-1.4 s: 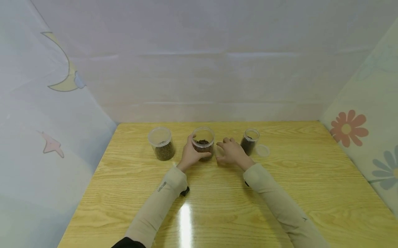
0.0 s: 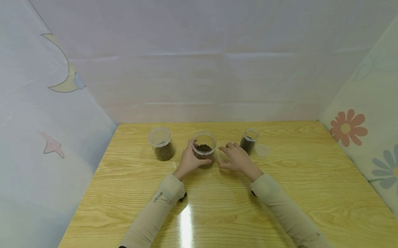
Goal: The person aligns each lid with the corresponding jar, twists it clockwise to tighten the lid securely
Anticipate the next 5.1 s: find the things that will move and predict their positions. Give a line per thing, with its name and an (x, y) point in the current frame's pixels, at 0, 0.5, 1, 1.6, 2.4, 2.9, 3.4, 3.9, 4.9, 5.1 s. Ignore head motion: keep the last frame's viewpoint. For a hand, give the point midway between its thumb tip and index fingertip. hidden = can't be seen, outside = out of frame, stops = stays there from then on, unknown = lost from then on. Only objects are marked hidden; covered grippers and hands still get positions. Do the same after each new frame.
wide clear jar of dark brown beans: (203, 149) (204, 151) (205, 153) (205, 156) (207, 160) (207, 162) (206, 163) (207, 165) (207, 169) (207, 170)
large clear plastic lid: (225, 158) (226, 160) (227, 162) (229, 164) (230, 167) (230, 169) (230, 171) (230, 173) (231, 176) (231, 177)
left hand: (208, 149) (208, 151) (209, 154) (210, 156) (211, 161) (212, 163) (211, 165) (211, 167) (211, 170) (211, 171)
right hand: (224, 157) (224, 158) (225, 160) (227, 162) (228, 165) (228, 167) (228, 169) (228, 171) (228, 175) (228, 176)

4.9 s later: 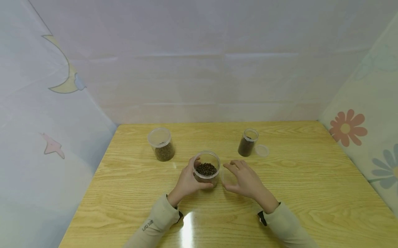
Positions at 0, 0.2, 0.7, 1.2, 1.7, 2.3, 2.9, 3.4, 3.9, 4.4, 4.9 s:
wide clear jar of dark brown beans: (206, 169) (206, 170) (208, 172) (208, 173) (208, 173) (207, 174) (207, 175) (208, 175) (209, 175) stops
large clear plastic lid: (231, 176) (231, 177) (233, 177) (235, 178) (236, 177) (237, 177) (238, 176) (239, 176) (240, 173) (237, 173) (234, 174)
left hand: (210, 171) (210, 171) (211, 174) (211, 176) (211, 177) (208, 177) (207, 178) (207, 178) (208, 179) stops
right hand: (228, 175) (228, 176) (229, 176) (231, 177) (232, 177) (234, 176) (235, 175) (236, 175) (237, 171) (232, 171) (230, 173)

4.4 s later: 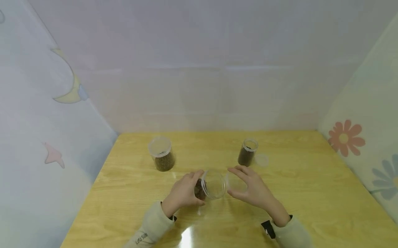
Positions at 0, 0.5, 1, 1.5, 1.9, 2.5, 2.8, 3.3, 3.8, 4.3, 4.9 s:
large clear plastic lid: (237, 182) (235, 183) (231, 185) (225, 187) (220, 187) (219, 186) stops
right hand: (232, 180) (231, 182) (226, 184) (220, 187) (216, 187) (214, 186) (214, 186) (213, 187) (213, 185) (214, 181) (217, 180)

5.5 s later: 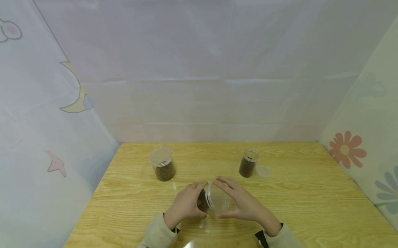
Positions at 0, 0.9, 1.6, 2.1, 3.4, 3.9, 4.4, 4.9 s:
right hand: (220, 200) (217, 196) (217, 194) (218, 192) (216, 196) (217, 193) (218, 193) (219, 197)

